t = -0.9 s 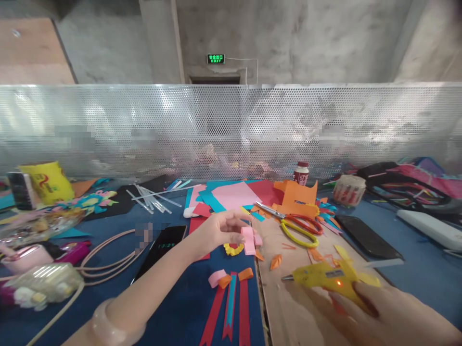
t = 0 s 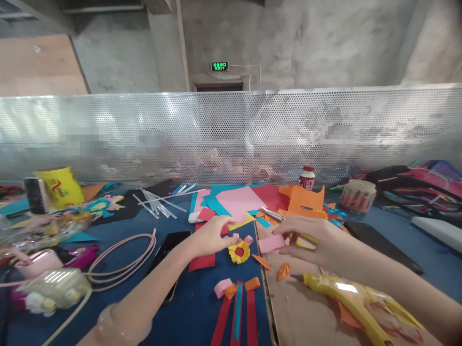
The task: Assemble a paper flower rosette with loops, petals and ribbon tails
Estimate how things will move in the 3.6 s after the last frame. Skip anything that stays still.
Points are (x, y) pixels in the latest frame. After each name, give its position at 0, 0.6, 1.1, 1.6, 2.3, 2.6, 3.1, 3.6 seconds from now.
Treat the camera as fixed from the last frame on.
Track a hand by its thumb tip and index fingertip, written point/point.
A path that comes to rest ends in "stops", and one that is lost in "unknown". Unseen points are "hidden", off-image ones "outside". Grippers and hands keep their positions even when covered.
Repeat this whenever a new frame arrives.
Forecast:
yellow paper flower with red center: (239, 252) (240, 253) (255, 258) (261, 266) (262, 269) stops
pink paper loop: (271, 244) (278, 255) (277, 246) (278, 255) (279, 260) stops
left hand: (243, 241)/(242, 226) (246, 258)/(239, 241) (260, 262)/(249, 233) (267, 272)/(259, 237) (266, 272)/(264, 241) (266, 270)/(266, 238) (266, 271)/(269, 235) (268, 271)/(272, 235)
right hand: (283, 251)/(274, 244) (294, 259)/(283, 257) (294, 251)/(281, 240) (290, 259)/(280, 255) (290, 264)/(277, 258) (289, 266)/(277, 258) (289, 265)/(275, 258) (287, 266)/(274, 260)

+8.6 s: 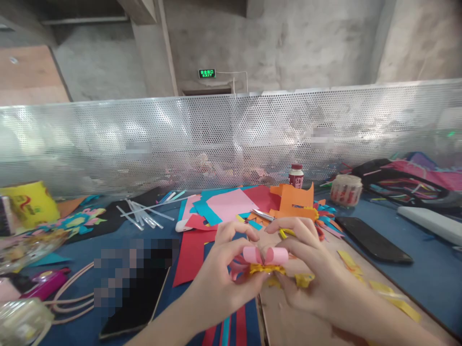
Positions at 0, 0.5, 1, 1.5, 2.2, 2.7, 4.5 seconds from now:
yellow paper flower with red center: (267, 271) (266, 265) (238, 246) (218, 262) (217, 262) (225, 263) (224, 256)
pink paper loop: (276, 256) (272, 242) (253, 253) hidden hidden (238, 251) hidden
pink paper loop: hidden hidden (209, 303) (209, 303) (223, 268) (255, 245) (255, 256)
left hand: (263, 270)/(268, 266) (262, 266)/(267, 248) (234, 240)/(230, 223) (224, 248)/(226, 244) (222, 263)/(221, 253) (221, 275)/(232, 247) (247, 266)/(247, 256)
right hand: (284, 264)/(278, 268) (280, 265)/(274, 262) (265, 251)/(260, 237) (210, 309)/(212, 300) (229, 266)/(229, 272) (265, 247)/(261, 250) (315, 289)/(300, 274)

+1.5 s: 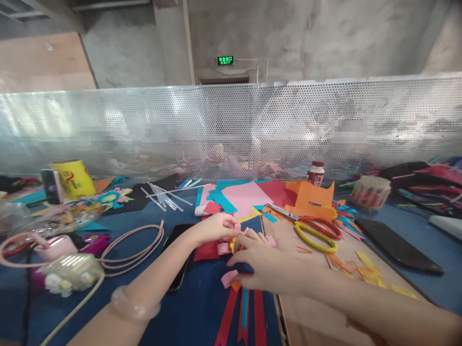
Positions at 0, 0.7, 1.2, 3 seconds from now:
yellow paper flower with red center: (235, 245) (237, 245) (243, 247) (249, 239)
pink paper loop: (230, 279) (243, 251) (274, 234) (280, 242)
left hand: (242, 234)/(243, 231) (242, 246)/(240, 238) (240, 257)/(249, 234) (272, 250)/(271, 242)
right hand: (231, 283)/(231, 277) (248, 250)/(248, 255) (283, 237)/(279, 239) (339, 278)/(324, 264)

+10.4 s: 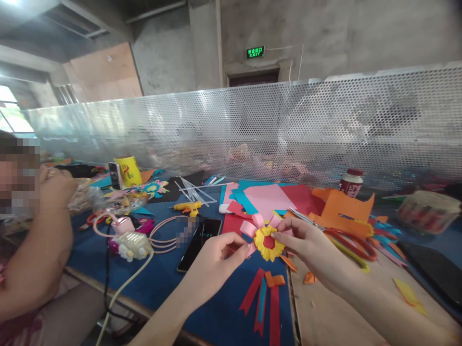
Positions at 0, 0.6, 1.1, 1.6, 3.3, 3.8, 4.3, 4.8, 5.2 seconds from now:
pink paper loop: (284, 234) (285, 235) (286, 235) (287, 235) (280, 254) (278, 250) hidden hidden hidden
pink paper loop: (249, 249) (249, 250) (250, 249) (246, 247) (259, 259) (259, 256) (259, 259) stops
left hand: (251, 246)/(252, 257) (253, 248)/(253, 257) (253, 246)/(244, 248) (238, 228)/(241, 246) (254, 265)/(261, 263) (251, 235)/(259, 231) (258, 237)/(264, 239) stops
right hand: (272, 230)/(279, 235) (270, 232)/(278, 236) (270, 232)/(278, 237) (273, 231)/(281, 236) (271, 242)/(268, 249) (275, 241)/(270, 246) (274, 248)/(270, 255) (276, 252)/(272, 252) (275, 253)/(270, 255)

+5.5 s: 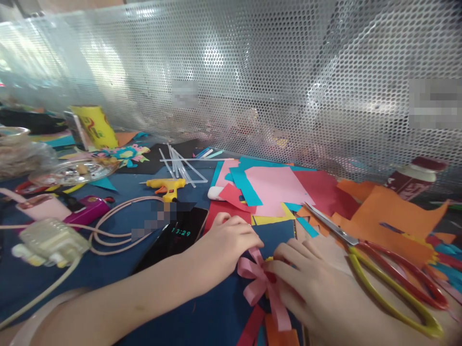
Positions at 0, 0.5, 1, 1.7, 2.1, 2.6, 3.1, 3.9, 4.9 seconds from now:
yellow paper flower with red center: (269, 271) (272, 277) (272, 276) (275, 282) (274, 284) (256, 270) stops
pink paper loop: hidden (293, 304) (295, 305) (302, 312) (300, 314) (275, 259) (271, 255) (273, 258) (273, 258)
pink paper loop: (255, 291) (254, 294) (253, 295) (256, 301) (257, 296) (229, 277) (227, 277) (227, 281) (227, 281)
pink paper loop: hidden hidden hidden (308, 275) (308, 275) (308, 275) (306, 269) (288, 299) (288, 299)
left hand: (248, 247)/(264, 253) (236, 255)/(258, 264) (235, 259)/(257, 268) (233, 287)/(259, 269) (256, 276)/(245, 267) (243, 230)/(231, 245) (256, 268)/(242, 236) (180, 192)/(172, 188) (181, 186)/(171, 188)
right hand: (286, 277)/(270, 279) (290, 273)/(268, 275) (290, 267)/(271, 272) (342, 278)/(302, 254) (303, 309)/(281, 267) (318, 253)/(302, 235) (308, 270)/(304, 234) (321, 314)/(313, 286) unknown

